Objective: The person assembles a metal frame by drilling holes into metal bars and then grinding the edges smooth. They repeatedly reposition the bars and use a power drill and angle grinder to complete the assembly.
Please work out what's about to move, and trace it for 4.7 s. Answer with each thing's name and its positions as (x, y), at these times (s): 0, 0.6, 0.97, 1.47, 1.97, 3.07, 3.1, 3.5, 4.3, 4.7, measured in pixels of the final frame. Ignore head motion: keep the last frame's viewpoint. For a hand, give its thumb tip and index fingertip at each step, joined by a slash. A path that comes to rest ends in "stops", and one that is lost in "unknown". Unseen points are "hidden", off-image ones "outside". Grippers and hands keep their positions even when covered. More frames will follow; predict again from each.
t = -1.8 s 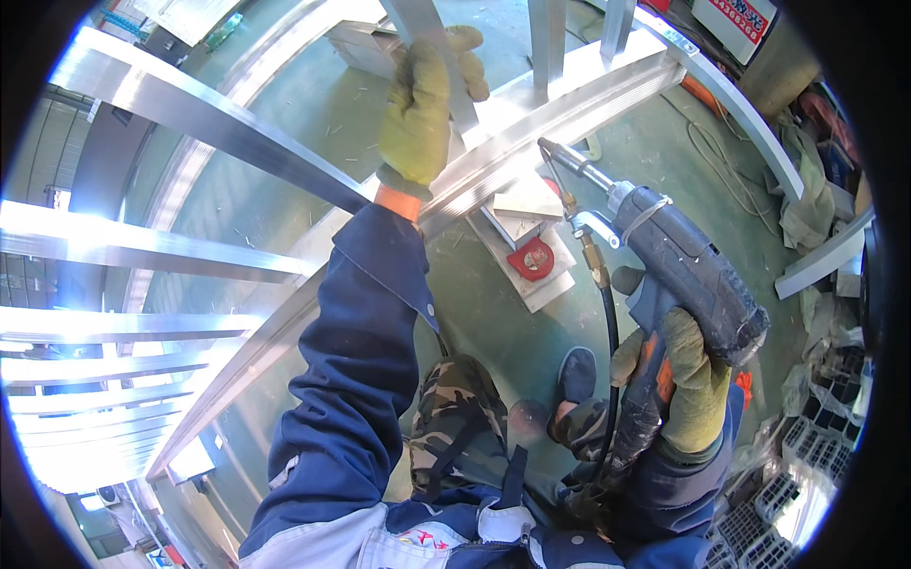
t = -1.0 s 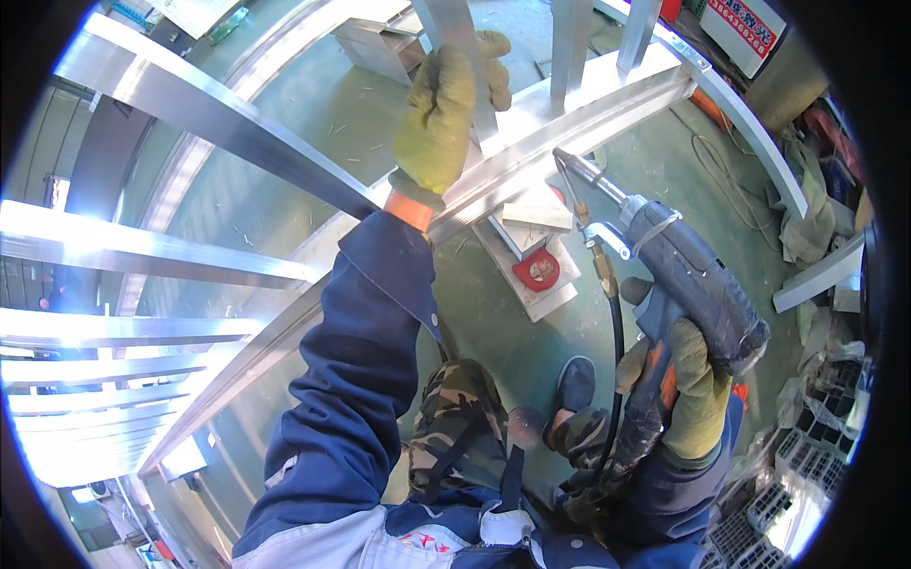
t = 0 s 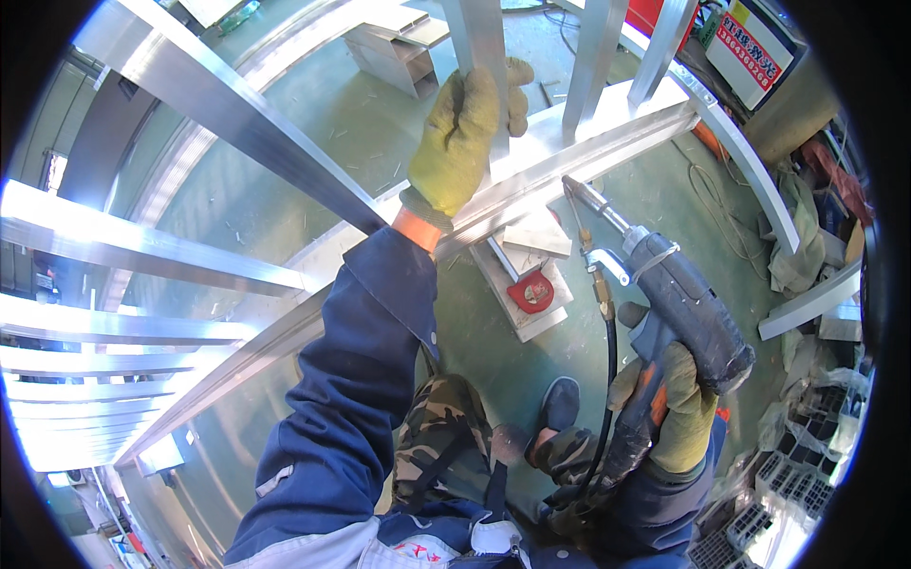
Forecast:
gray handheld welding gun: (680, 303) (679, 310) (689, 324) (664, 288) (710, 332) (658, 248) (659, 248) (654, 244) stops
left hand: (480, 74)/(527, 82) (484, 89)/(528, 88) (499, 101)/(537, 97) (504, 127)/(513, 113) (491, 178)/(491, 163) (478, 198)/(473, 183) (478, 198)/(473, 183) (477, 197)/(470, 184) (479, 193)/(473, 178) (480, 192)/(473, 177)
right hand: (679, 350)/(658, 302) (674, 348)/(663, 300) (685, 369)/(670, 317) (663, 335)/(642, 296) (709, 380)/(685, 332) (654, 278)/(635, 288) (653, 277)/(635, 288) (657, 261)/(622, 283) (649, 282)/(624, 289) (648, 279)/(624, 289)

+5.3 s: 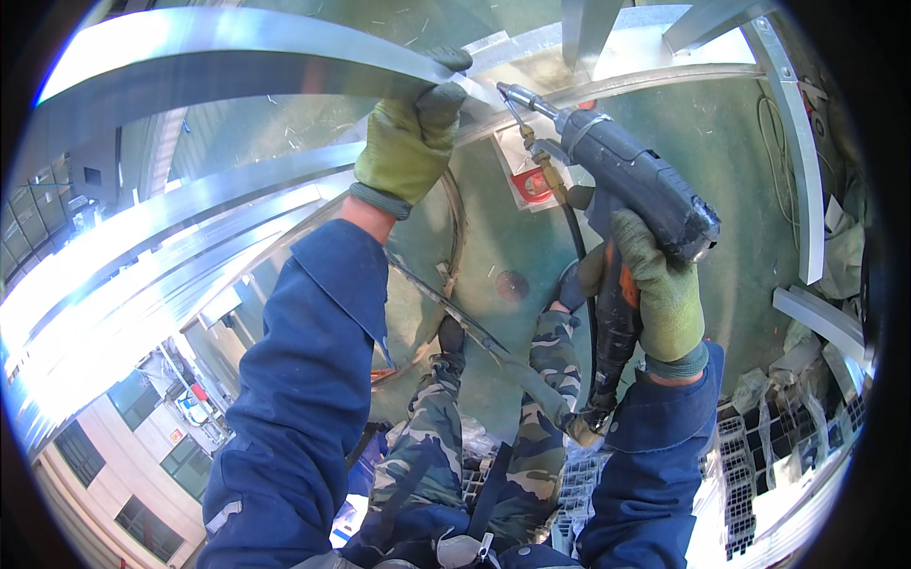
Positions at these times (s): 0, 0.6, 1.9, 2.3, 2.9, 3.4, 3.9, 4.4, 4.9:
gray handheld welding gun: (633, 178) (629, 177) (619, 153) (619, 147) (624, 151) (622, 172) (586, 299) (524, 305) (538, 275)
left hand: (458, 90)/(459, 71) (456, 89)/(456, 65) (455, 92)/(458, 70) (453, 95)/(452, 77) (444, 90)/(450, 73) (443, 98)/(446, 76) (500, 104)/(495, 86) (835, 222)/(826, 172) (786, 221)/(786, 179)
right hand: (613, 216)/(593, 213) (614, 213)/(594, 216) (605, 188)/(585, 197) (606, 177)/(584, 179) (612, 182)/(592, 187) (605, 204)/(591, 196) (560, 324)/(572, 289) (526, 340)/(570, 267) (526, 325)/(588, 240)

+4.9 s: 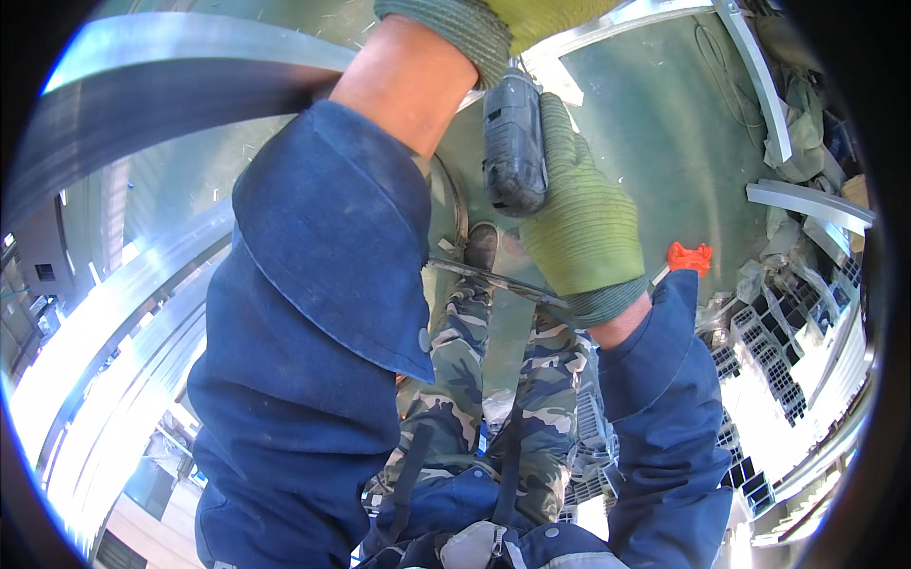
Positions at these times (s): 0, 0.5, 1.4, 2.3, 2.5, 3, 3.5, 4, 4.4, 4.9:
gray handheld welding gun: (512, 142) (490, 144) (500, 154) (645, 191) (646, 161) (587, 112) (604, 56) stops
left hand: outside outside outside outside outside (187, 1)/outside (252, 36)/(282, 23) (313, 53)/(320, 49) (322, 73)/(316, 84) (436, 160)/(409, 181)
right hand: (517, 211)/(547, 101) (497, 195)/(532, 98) (515, 214)/(543, 112) (630, 212)/(636, 195) (640, 171)/(639, 167) (577, 126)/(583, 123) (584, 227)/(582, 227) (675, 251)/(668, 246) (709, 283)/(699, 276) (759, 235)/(749, 228)

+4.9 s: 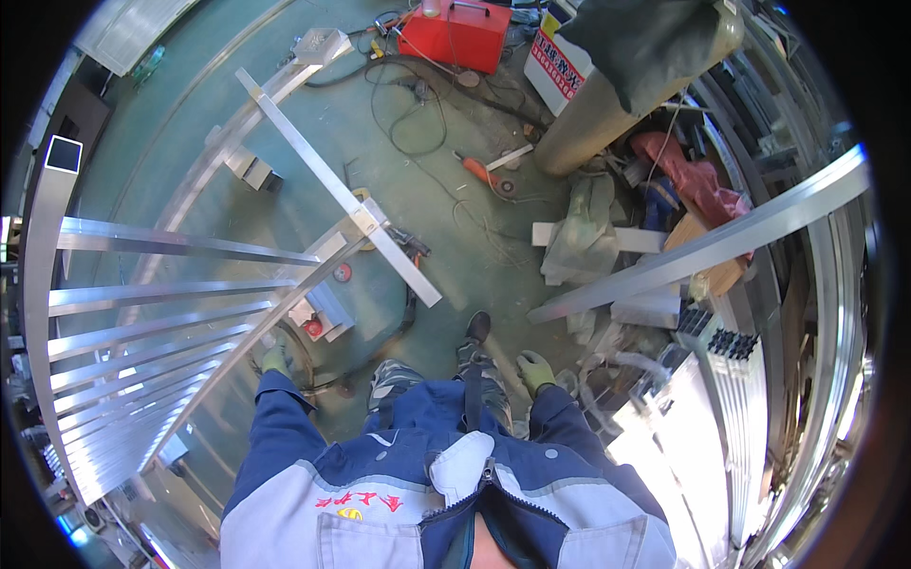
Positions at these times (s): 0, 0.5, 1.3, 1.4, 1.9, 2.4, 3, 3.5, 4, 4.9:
orange angle grinder: (481, 172) (481, 172) (481, 172) (481, 172) (481, 172) (511, 189) (524, 205) (519, 227) (478, 273) (374, 499)
thick gray flap disc: (507, 186) (507, 186) (507, 186) (507, 186) hidden hidden hidden hidden (467, 233) (316, 495)
left hand: (280, 334)/(278, 341) (397, 339)/(396, 346) (471, 270)/(475, 282) (485, 274)/(488, 283) (501, 268)/(498, 270) (527, 240)/(517, 248) (562, 242)/(523, 235) (553, 259)/(491, 247) (499, 284)/(454, 280) (355, 517)/(349, 488)
right hand: (517, 356)/(519, 353) (559, 299)/(565, 293) (552, 242)/(561, 232) (547, 235)/(555, 226) (528, 214)/(532, 191) (522, 201)/(531, 204) (554, 216)/(550, 191) (509, 224)/(522, 215) (413, 276)/(447, 275) (305, 517)/(302, 495)

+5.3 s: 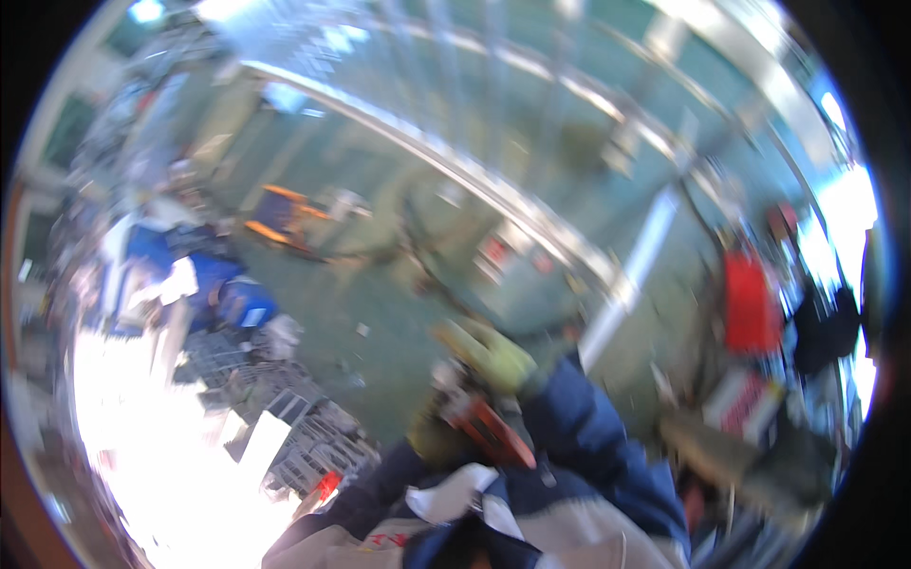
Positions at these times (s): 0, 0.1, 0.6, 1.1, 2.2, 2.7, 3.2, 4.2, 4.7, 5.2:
orange angle grinder: (481, 421) (481, 403) (500, 362) (498, 363) (485, 311) (486, 313) (481, 325) (493, 327) (497, 337) (493, 339)
thick gray flap disc: (439, 331) (448, 326) (488, 307) (499, 308) (492, 273) (497, 276) (526, 310) hidden hidden hidden
thin cutting disc with red label: (542, 262) (542, 262) (542, 262) (542, 262) (542, 262) (542, 262) (542, 262) (523, 285) (503, 289) (500, 290)
left hand: (433, 390)/(471, 379) (442, 373)/(474, 364) (470, 337)/(502, 338) (453, 325)/(487, 316) (466, 281)/(496, 286) (466, 283)/(495, 295) (465, 297)/(491, 308) (485, 297)/(501, 301) (490, 300)/(511, 309) (488, 302)/(509, 313)
right hand: (450, 335)/(440, 337) (462, 325)/(444, 319) (485, 287)/(473, 294) (525, 278)/(520, 271) (497, 276)/(496, 255) (499, 269)/(500, 257) (528, 302)/(536, 295) (537, 282)/(532, 275) (514, 287)/(517, 276) (512, 288)/(515, 277)

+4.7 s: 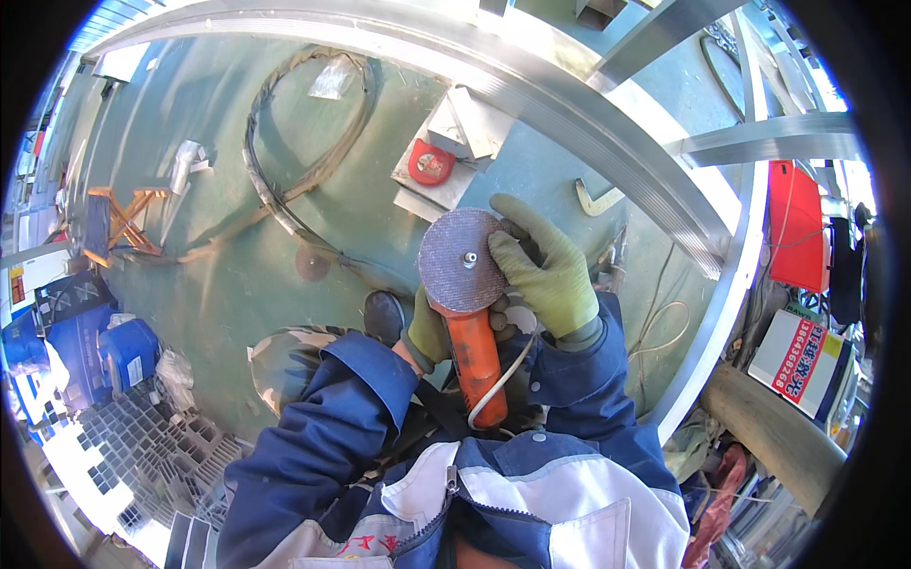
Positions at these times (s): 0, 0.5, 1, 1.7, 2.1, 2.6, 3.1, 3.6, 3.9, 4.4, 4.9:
orange angle grinder: (471, 341) (464, 351) (457, 357) (457, 355) (465, 351) (478, 338) (485, 341) (489, 335) (490, 322) (496, 334) (495, 337)
thin cutting disc with red label: (465, 260) (457, 266) (449, 273) (453, 284) (458, 270) (479, 248) (479, 253) (485, 251) (488, 245) (492, 243) (496, 249)
small metal lock nut: hidden hidden (501, 226) (510, 229) (513, 230) (516, 243) (493, 253) (493, 252) (492, 248) (503, 243) (511, 249)
left hand: (441, 262)/(491, 274) (438, 268)/(488, 289) (439, 275)/(491, 293) (434, 306)/(464, 295) (473, 295)/(471, 274) (455, 254)/(506, 266) (461, 249)/(512, 265) (475, 254)/(509, 253) (465, 246)/(505, 239) (465, 250)/(513, 245) (466, 244)/(516, 240)
right hand: (494, 239)/(496, 206) (488, 244)/(492, 209) (517, 218)/(522, 191) (495, 233)/(497, 221) (519, 220)/(523, 213) (532, 236)/(528, 220) (506, 246)/(506, 228) (501, 262)/(499, 237) (498, 256)/(491, 227) (505, 252)/(513, 217) (513, 260)/(522, 215)

